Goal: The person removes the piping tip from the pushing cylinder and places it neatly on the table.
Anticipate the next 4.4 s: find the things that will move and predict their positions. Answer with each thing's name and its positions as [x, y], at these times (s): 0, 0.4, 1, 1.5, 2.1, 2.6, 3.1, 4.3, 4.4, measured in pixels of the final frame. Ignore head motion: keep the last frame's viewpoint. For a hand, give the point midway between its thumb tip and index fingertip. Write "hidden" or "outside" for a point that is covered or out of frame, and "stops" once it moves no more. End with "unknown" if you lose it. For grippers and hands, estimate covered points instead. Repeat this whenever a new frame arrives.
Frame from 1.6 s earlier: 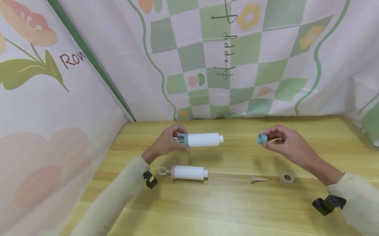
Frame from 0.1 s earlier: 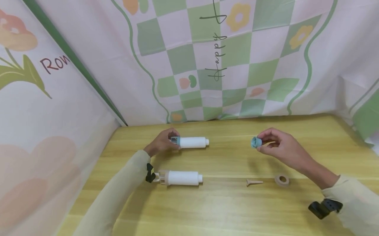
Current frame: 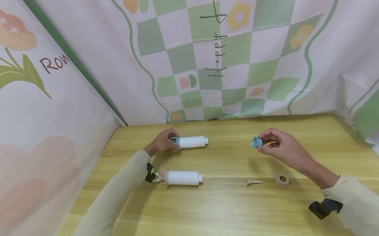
blue coupler ring: [256, 142] [256, 144] [257, 145] [257, 146] [256, 148] [255, 150] [251, 151] [246, 156] [246, 156]
left hand: [188, 143] [187, 143] [186, 140] [181, 139] [182, 137] [198, 141] [219, 147] [248, 154] [250, 154]
right hand: [265, 143] [264, 145] [265, 146] [265, 146] [265, 148] [265, 150] [262, 151] [255, 155] [255, 154]

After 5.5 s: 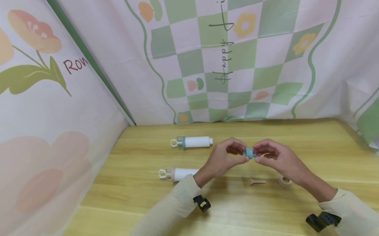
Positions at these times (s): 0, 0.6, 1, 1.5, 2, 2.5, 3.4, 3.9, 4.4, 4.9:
slender blue piping tip: [255, 155] [252, 156] [253, 155] [252, 154] [242, 152] [242, 152] stops
left hand: [256, 153] [253, 153] [253, 153] [253, 154] [253, 153] [252, 152] [250, 150] stops
right hand: [262, 152] [264, 156] [266, 156] [264, 155] [260, 153] [259, 153] [255, 149] [253, 147] [256, 148] [258, 149]

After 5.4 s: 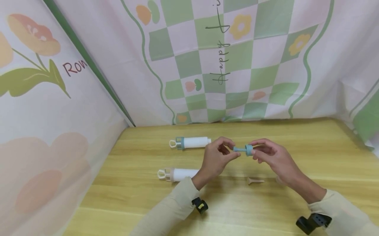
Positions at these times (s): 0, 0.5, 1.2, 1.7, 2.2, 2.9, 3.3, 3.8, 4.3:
blue coupler ring: [249, 150] [258, 146] [270, 141] [272, 139] [270, 142] [268, 144] stops
slender blue piping tip: [240, 149] [244, 145] [249, 135] [252, 135] [254, 140] [253, 145] stops
left hand: [245, 150] [246, 148] [252, 137] [254, 137] [256, 143] stops
right hand: [259, 147] [266, 143] [277, 139] [279, 138] [276, 140] stops

